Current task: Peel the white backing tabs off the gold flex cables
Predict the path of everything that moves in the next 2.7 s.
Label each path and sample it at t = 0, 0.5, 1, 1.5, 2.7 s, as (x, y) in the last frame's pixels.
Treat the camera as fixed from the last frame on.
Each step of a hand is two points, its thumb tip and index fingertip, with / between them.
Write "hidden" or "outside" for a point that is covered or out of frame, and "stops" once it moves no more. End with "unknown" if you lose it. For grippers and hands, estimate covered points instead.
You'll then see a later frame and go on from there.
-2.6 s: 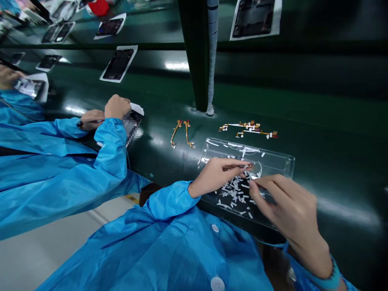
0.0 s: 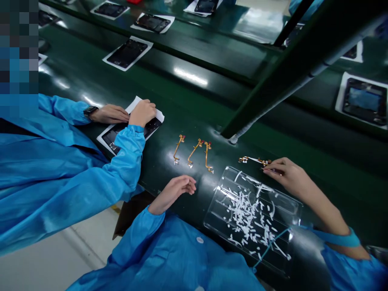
gold flex cable: (267, 165) (294, 205) (294, 216) (294, 219) (278, 215)
left hand: (190, 178)/(194, 184) (286, 216)/(292, 208) (302, 224)/(305, 216) (293, 217)/(300, 222) (281, 218)/(278, 215)
right hand: (265, 170)/(265, 172) (306, 217)/(300, 212) (307, 233)/(298, 222) (311, 236)/(302, 232) (282, 224)/(274, 218)

